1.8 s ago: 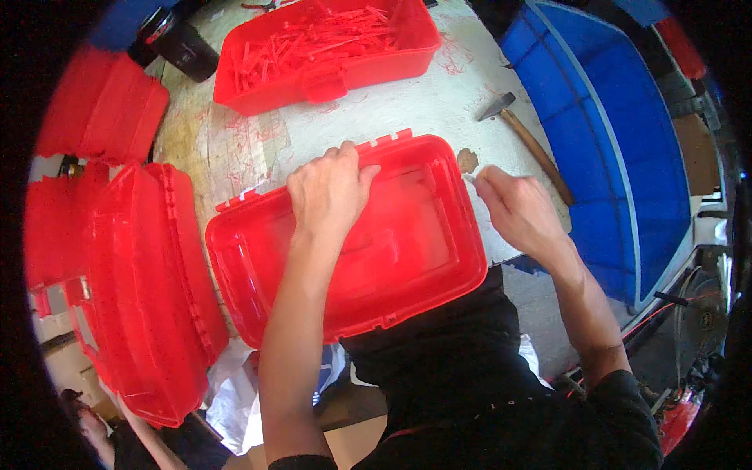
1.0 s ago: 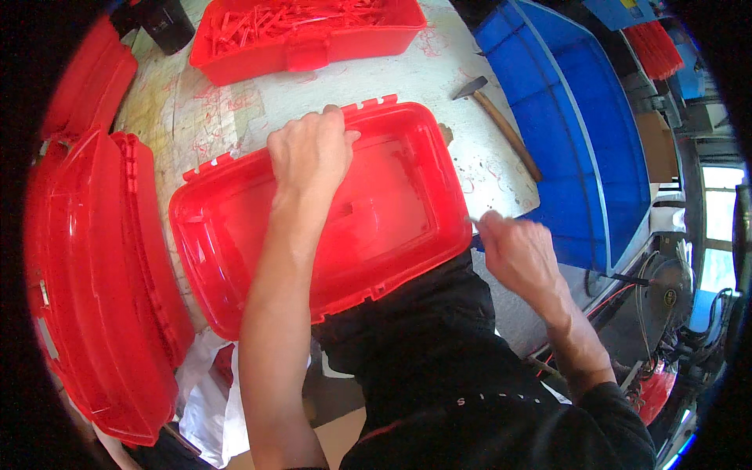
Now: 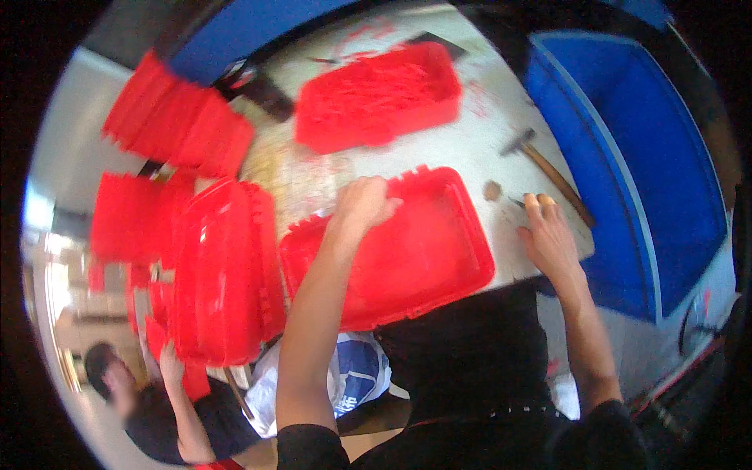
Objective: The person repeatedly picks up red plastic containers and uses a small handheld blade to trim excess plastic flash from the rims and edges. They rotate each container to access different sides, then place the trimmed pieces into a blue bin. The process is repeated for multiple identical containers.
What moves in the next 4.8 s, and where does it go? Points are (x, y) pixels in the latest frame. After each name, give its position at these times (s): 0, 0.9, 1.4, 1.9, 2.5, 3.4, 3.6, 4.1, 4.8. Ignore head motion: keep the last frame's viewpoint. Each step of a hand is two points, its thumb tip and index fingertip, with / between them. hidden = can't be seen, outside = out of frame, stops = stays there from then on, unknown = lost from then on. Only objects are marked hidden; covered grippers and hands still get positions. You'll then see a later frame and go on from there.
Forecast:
red plastic toolbox lid: (388, 249) (431, 265) (393, 161) (406, 218) (406, 218) (432, 238) (440, 238) (471, 249) (474, 281)
yellow-handled trimming knife: (523, 207) (532, 191) stops
red plastic carry handle: hidden hidden hidden hidden (276, 403) (492, 153) (512, 177) (469, 235) (433, 281)
left hand: (397, 204)/(374, 194) (407, 342)/(397, 328) (388, 335)/(387, 322) (333, 371)/(331, 369) (284, 397)/(281, 400) (385, 283)/(358, 267) (404, 291)/(380, 286) (428, 161)/(409, 145) (422, 173)/(406, 181)
right hand: (527, 224)/(529, 206) (444, 197)/(437, 191) (449, 154)/(425, 147) (462, 340)/(448, 332) (392, 384)/(372, 373) (481, 154)/(478, 159) (511, 156)/(493, 165) (459, 207)/(455, 210) (406, 210)/(412, 202)

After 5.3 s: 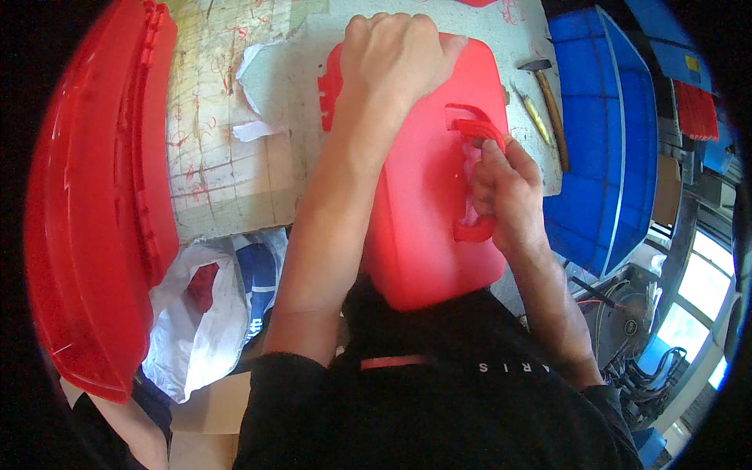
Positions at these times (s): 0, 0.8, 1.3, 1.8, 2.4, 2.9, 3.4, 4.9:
red plastic toolbox lid: (429, 182) (414, 173) (427, 174) (431, 165) (386, 144) (338, 146) (368, 184) (335, 193)
yellow-handled trimming knife: (533, 115) (533, 115) (533, 115) (533, 115) (533, 115) (527, 172) (526, 181) (468, 225)
red plastic carry handle: (489, 179) (473, 169) (482, 182) (476, 153) (461, 156) (410, 157) (403, 201) (482, 250)
left hand: (460, 41)/(413, 39) (454, 35)/(408, 35) (455, 51)/(413, 49) (438, 39)/(401, 42) (402, 15)/(362, 20) (466, 100)/(441, 91) (432, 121)/(397, 129) (407, 290)/(402, 236)
right hand: (486, 141)/(481, 150) (474, 134)/(466, 125) (484, 139)/(480, 139) (458, 116)/(456, 111) (451, 91)/(463, 63) (526, 178)/(519, 180) (523, 192)/(518, 183) (498, 240)/(494, 224)

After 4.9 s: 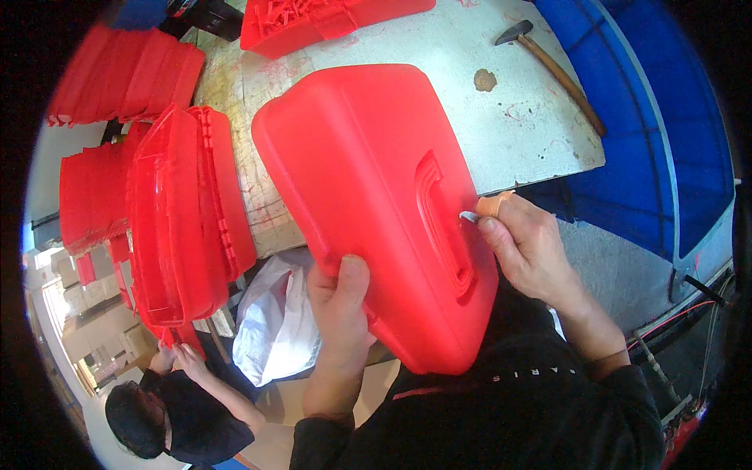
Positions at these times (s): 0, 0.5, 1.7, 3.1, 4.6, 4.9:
red plastic toolbox lid: (378, 211) (378, 210) (373, 210) (653, 132) hidden hidden
red plastic toolbox lid: (170, 217) (170, 217) (170, 217) (149, 234) (388, 187) (406, 168)
yellow-handled trimming knife: (475, 217) (472, 228) (463, 228) (498, 83) stops
left hand: (338, 262)/(349, 226) (349, 261)/(356, 228) (339, 267)/(345, 227) (166, 181)/(152, 185) (301, 240)/(272, 216) (302, 216)/(286, 178)
right hand: (480, 224)/(481, 209) (479, 237)/(481, 229) (471, 236)/(478, 231) (651, 83)/(648, 74) (395, 274)/(379, 268) outside

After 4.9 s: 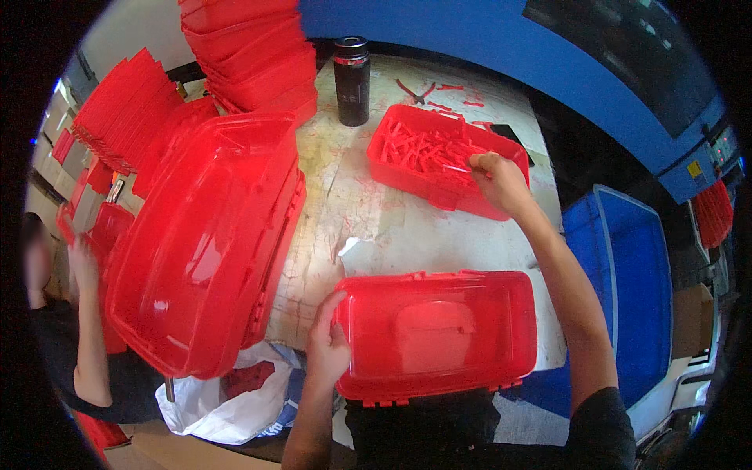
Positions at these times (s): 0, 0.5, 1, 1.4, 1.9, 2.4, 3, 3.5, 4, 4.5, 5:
red plastic toolbox lid: (435, 335) (436, 326) (440, 321) (433, 316) (392, 359) (427, 369) (427, 371) (423, 370) (424, 366) (428, 368) (434, 364)
small red plastic strip: hidden (496, 154) (492, 394) (550, 392) (478, 290) (435, 285) (435, 285) (434, 284) (435, 284) (434, 273) (433, 270)
left hand: (334, 331)/(340, 294) (342, 325)/(339, 304) (475, 397)/(473, 382) (535, 304)/(556, 293) (419, 270)/(409, 252) (414, 291)/(407, 275) (419, 299)/(414, 278) (424, 286)/(410, 275) (420, 281)/(410, 271) (419, 276)/(410, 267) (418, 270)/(412, 261)
right hand: (473, 175)/(471, 163) (494, 158)/(496, 153) (516, 396)/(532, 360) (550, 397)/(543, 397) (484, 301)/(481, 295) (442, 289)/(454, 283) (444, 292)/(453, 290) (444, 290)/(454, 293) (445, 283)/(457, 287) (438, 277)/(451, 286) (444, 277)/(446, 281)

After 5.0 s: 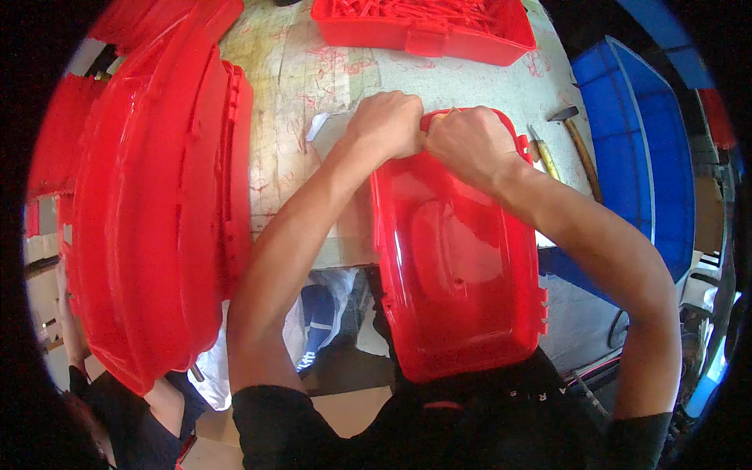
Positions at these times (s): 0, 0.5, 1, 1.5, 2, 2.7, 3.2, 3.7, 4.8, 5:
red plastic toolbox lid: (456, 247) (455, 246) (457, 247) (457, 244) (435, 236) (474, 158) (419, 206) (451, 243) (455, 244) (458, 244)
small red plastic strip: hidden hidden hidden hidden hidden (610, 153) (495, 384) (471, 142) (460, 137) (456, 134)
left hand: (413, 135)/(402, 126) (413, 134)/(403, 125) (414, 126)/(404, 118) (414, 126)/(402, 120) (402, 125)/(389, 130) (458, 125)/(473, 96) (470, 112)/(468, 90) (431, 137)/(425, 120) (444, 144)/(427, 131) (439, 138)/(428, 128)
right hand: (447, 137)/(451, 143) (450, 144)/(451, 146) (446, 124)/(447, 126) (448, 129)/(452, 132) (454, 21)/(454, 18) (606, 140)/(591, 123) (496, 381)/(486, 374) (501, 156)/(500, 143) (471, 139)/(487, 144) (480, 138)/(489, 142)

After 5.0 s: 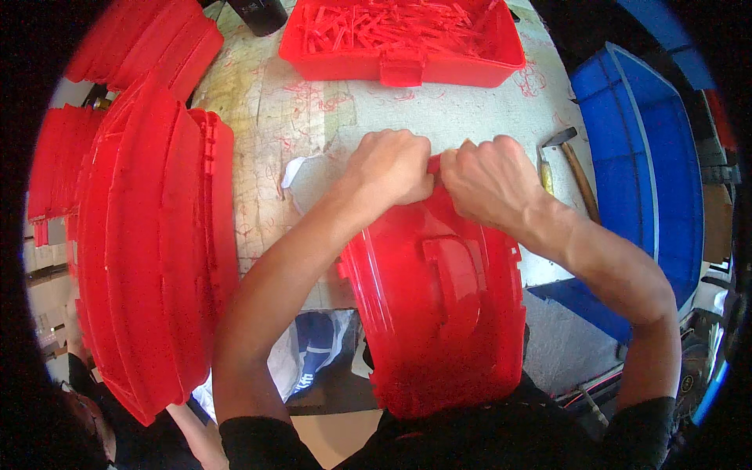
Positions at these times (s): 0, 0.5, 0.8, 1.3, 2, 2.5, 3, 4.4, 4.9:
red plastic toolbox lid: (437, 288) (436, 290) (435, 281) (436, 290) (438, 290) (427, 284) (388, 248) (439, 242) (435, 239)
yellow-handled trimming knife: (545, 174) (545, 174) (545, 174) (545, 174) (545, 174) (545, 174) hidden (546, 238) (516, 358)
left hand: (418, 178)/(407, 165) (413, 171)/(404, 163) (414, 166)/(402, 158) (411, 164)/(404, 157) (412, 169)/(408, 160) (407, 172)/(417, 150) (321, 161)/(321, 135) (490, 182)/(464, 163) (490, 176)/(461, 160)
right hand: (462, 175)/(472, 178) (454, 176)/(462, 182) (454, 170)/(457, 175) (449, 165)/(454, 170) (445, 160)/(454, 163) (456, 168)/(458, 161) (512, 168)/(524, 154) (531, 241)/(521, 254) (508, 363)/(510, 358)

